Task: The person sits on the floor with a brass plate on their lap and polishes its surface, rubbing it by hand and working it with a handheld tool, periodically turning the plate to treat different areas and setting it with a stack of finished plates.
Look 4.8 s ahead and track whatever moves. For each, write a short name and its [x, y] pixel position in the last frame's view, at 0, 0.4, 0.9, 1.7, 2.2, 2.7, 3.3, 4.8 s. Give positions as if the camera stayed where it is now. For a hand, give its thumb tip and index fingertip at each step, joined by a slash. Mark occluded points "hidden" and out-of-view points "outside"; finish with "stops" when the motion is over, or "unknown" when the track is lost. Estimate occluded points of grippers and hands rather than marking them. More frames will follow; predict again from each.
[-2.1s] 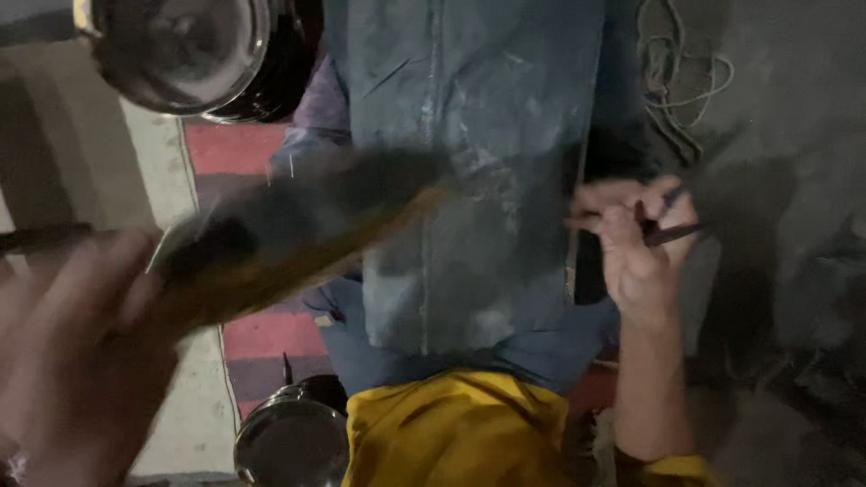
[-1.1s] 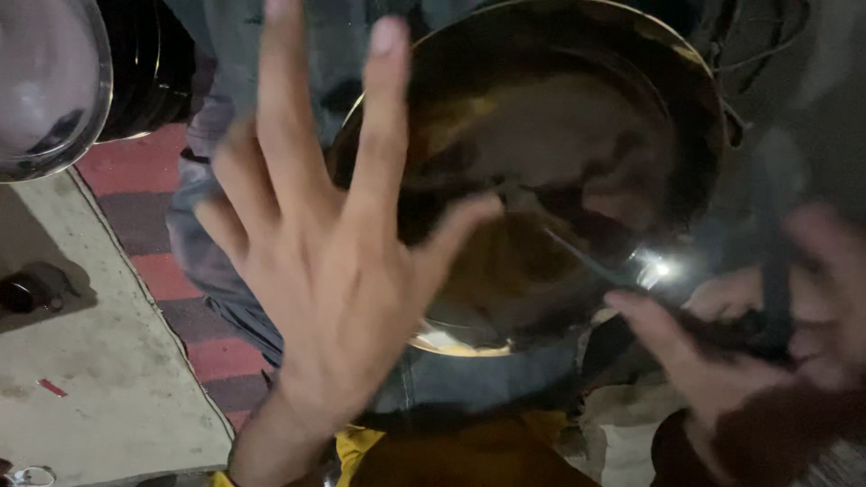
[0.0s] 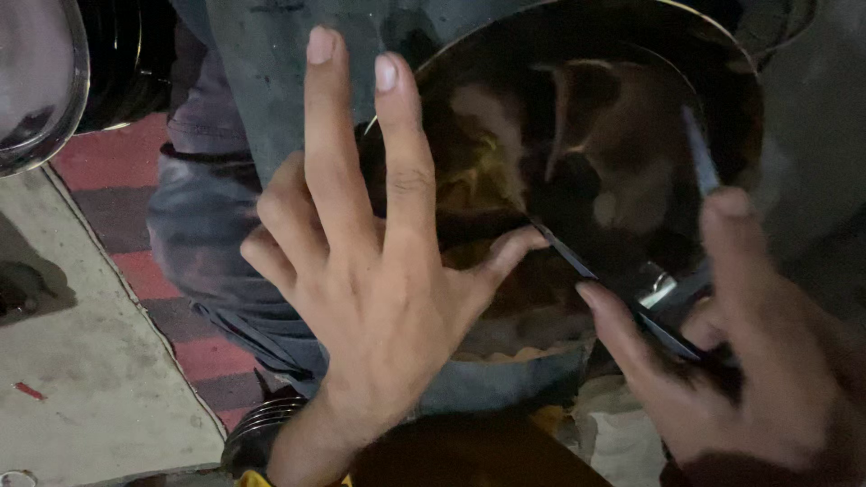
round brass-rimmed metal plate: [558, 179] [553, 166] [575, 157] [555, 164] [555, 159] [537, 152] [519, 136] hidden
dark metal divider compass: [683, 325] [562, 133] [560, 108] [506, 110] [519, 100] [511, 111] hidden [438, 176]
left hand: [523, 241]/[387, 81] [529, 263]/[525, 211] [565, 275]/[542, 213] [389, 140]/[354, 94] [361, 266]/[347, 291] [365, 130]/[332, 157] [464, 26]/outside unknown
right hand: [606, 330]/[691, 212] [593, 265]/[590, 170] [598, 182]/[596, 104] [555, 178]/[602, 141] [583, 168]/[633, 181] [535, 149]/[608, 193] [505, 135]/[598, 189] [484, 182]/[533, 207]

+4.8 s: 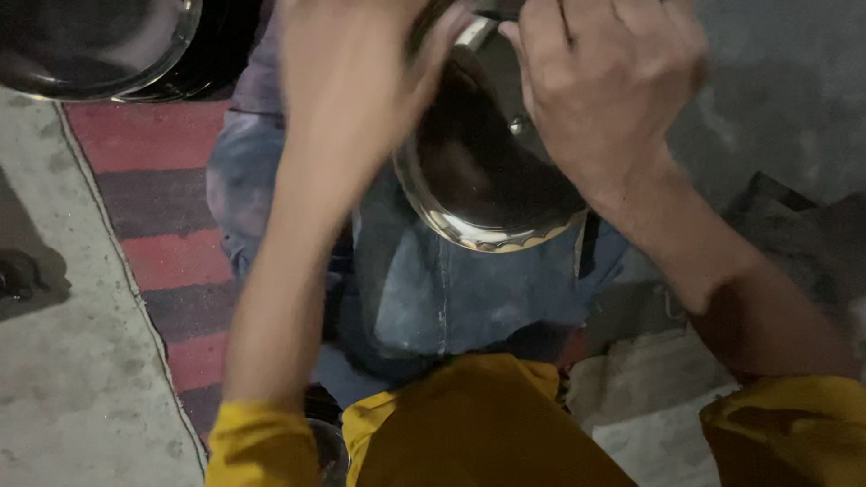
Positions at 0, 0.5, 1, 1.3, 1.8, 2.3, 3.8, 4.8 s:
round brass-rimmed metal plate: hidden [503, 117] [505, 113] [511, 119] [515, 120] [371, 99] outside outside
round brass-rimmed metal plate: [322, 453] [322, 453] [322, 453] [322, 453] [322, 453] [322, 453] [288, 460] [559, 68]
dark metal divider compass: [498, 16] [529, 44] [556, 67] [570, 79] [721, 128] [713, 146] [704, 128] [732, 134]
right hand: [522, 23]/[555, 18] [512, 23]/[567, 25] [531, 30]/[571, 34] [579, 34]/[623, 19] [776, 93]/[715, 110] [755, 121]/[701, 118] [742, 97]/[693, 111] [658, 180]/[706, 135]

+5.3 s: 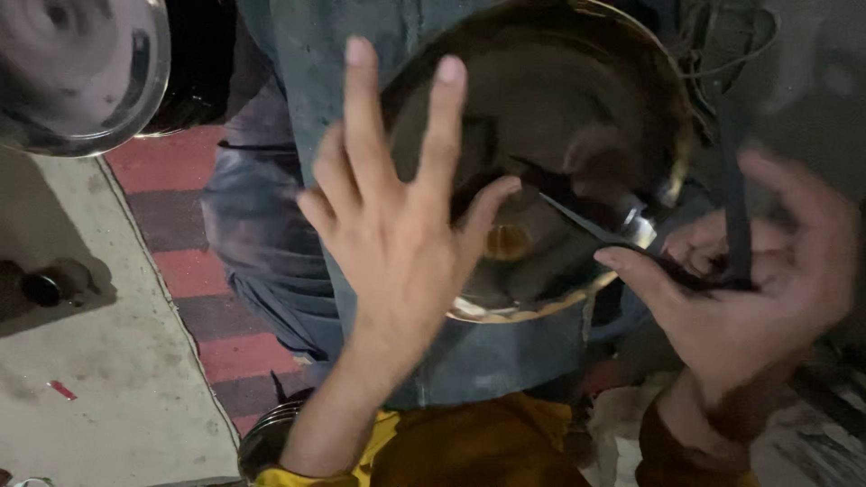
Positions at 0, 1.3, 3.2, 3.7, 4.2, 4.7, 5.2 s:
round brass-rimmed metal plate: [534, 160] [537, 157] hidden [511, 173] [519, 161] [521, 183] [513, 182]
dark metal divider compass: [690, 257] [663, 251] hidden hidden hidden [571, 201] [788, 193]
left hand: [499, 198]/[441, 82] [514, 212]/[398, 97] unknown
right hand: [616, 252]/[741, 165] [597, 257]/[669, 152] unknown

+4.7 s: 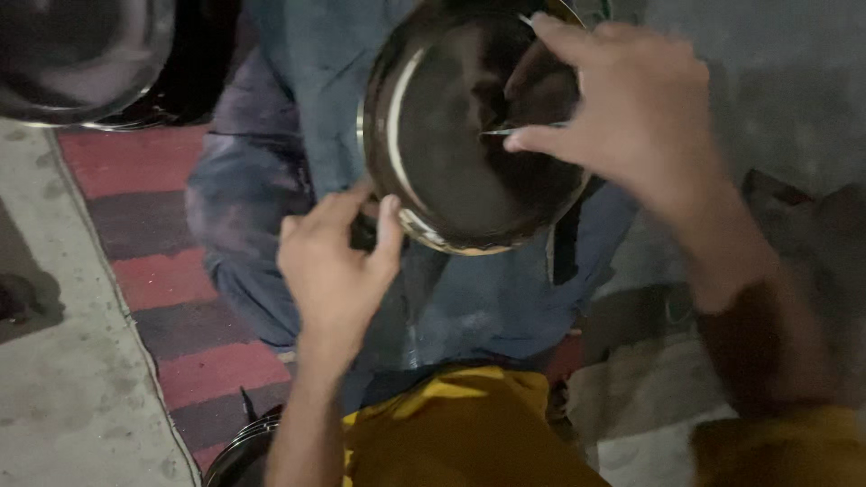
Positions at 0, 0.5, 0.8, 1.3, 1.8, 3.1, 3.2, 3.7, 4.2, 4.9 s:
round brass-rimmed metal plate: [480, 124] [475, 132] [475, 140] [390, 121] [27, 74] [79, 31] stops
round brass-rimmed metal plate: [250, 469] [250, 469] [250, 469] [250, 469] [250, 469] [253, 475] [231, 441] [485, 102] [501, 84] [494, 74]
dark metal divider compass: [521, 129] [680, 142] [657, 159] [669, 164] [641, 140] [659, 130] [658, 121] [679, 128] [671, 103] [600, 166]
left hand: [391, 202]/[372, 185] [397, 226]/[350, 149] [392, 219]/[357, 148] [267, 246]/[224, 178] outside [193, 477]/[182, 439] [158, 486]/[162, 442] [304, 108]/[293, 74] [476, 155]/[429, 22] [489, 153]/[382, 29]
right hand: [530, 148]/[557, 27] [646, 143]/[673, 136] [610, 200]/[644, 163] [624, 191]/[622, 171] [609, 113]/[641, 95] [622, 110]/[638, 104] [613, 108]/[645, 101] [617, 132]/[630, 129] [598, 162]/[647, 109] [540, 186]/[594, 92]

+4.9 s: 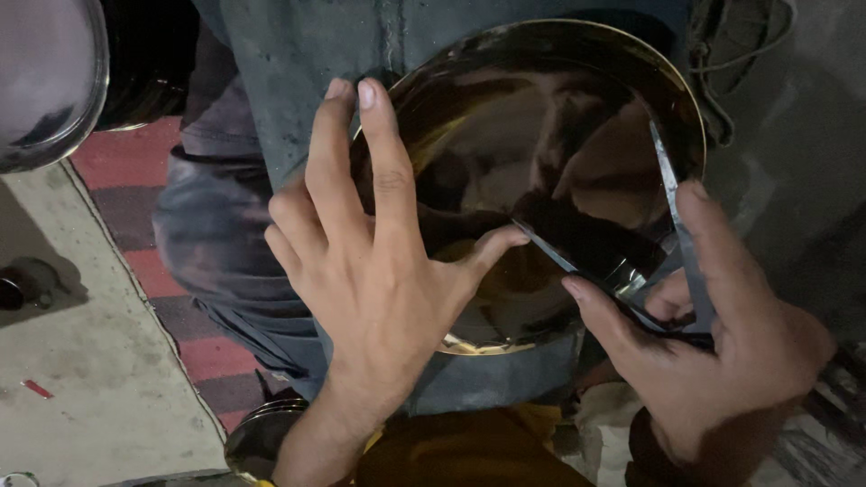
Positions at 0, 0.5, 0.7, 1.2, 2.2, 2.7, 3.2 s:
left hand: [518, 230]/[366, 91] [515, 231]/[370, 103] [517, 233]/[368, 96] [515, 234]/[368, 100] [507, 235]/[371, 105] stops
right hand: [580, 288]/[686, 190] [574, 287]/[675, 187] [577, 292]/[674, 187] [572, 291]/[672, 193] [572, 296]/[666, 200] stops

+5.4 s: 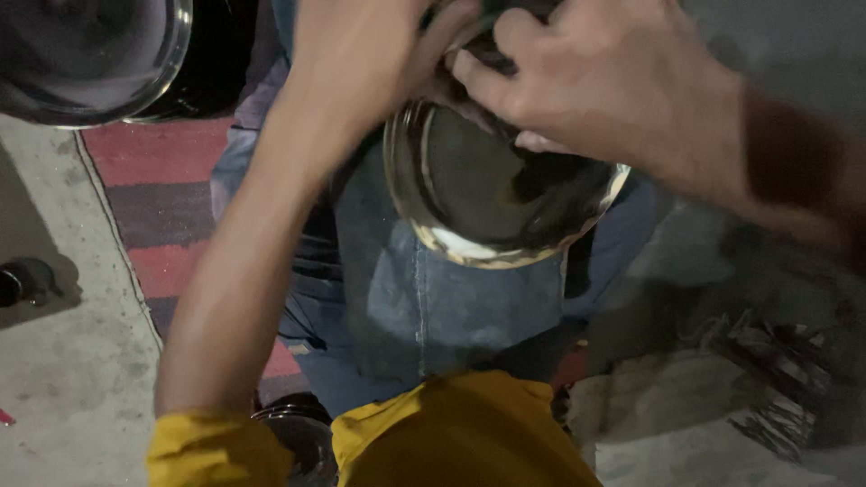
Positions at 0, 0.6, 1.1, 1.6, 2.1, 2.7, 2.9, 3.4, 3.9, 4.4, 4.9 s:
round brass-rimmed metal plate: [507, 135] [503, 147] [519, 138] [508, 146] [513, 146] [530, 144] [529, 145] [534, 143] [518, 146] [45, 42] outside
dark metal divider compass: hidden hidden hidden hidden hidden hidden hidden [489, 178] [778, 129] [686, 166] [680, 159]
left hand: [457, 16]/[441, 6] [441, 45]/[418, 60] [421, 211]/[407, 241] [477, 26]/[449, 27] [447, 72]/[414, 77] [431, 199]/[407, 240] [429, 199]/[417, 212] [425, 197]/[420, 181] [400, 181]/[385, 142] outside [17, 127]/outside
right hand: [519, 102]/[461, 53] [524, 154]/[478, 59] [534, 161]/[497, 43] [528, 165]/[501, 48] [526, 168]/[520, 44] [546, 159]/[615, 69] [543, 152]/[606, 98] [477, 212]/[457, 186] [724, 96]/[743, 53] [713, 120]/[710, 105] [705, 121]/[708, 102]

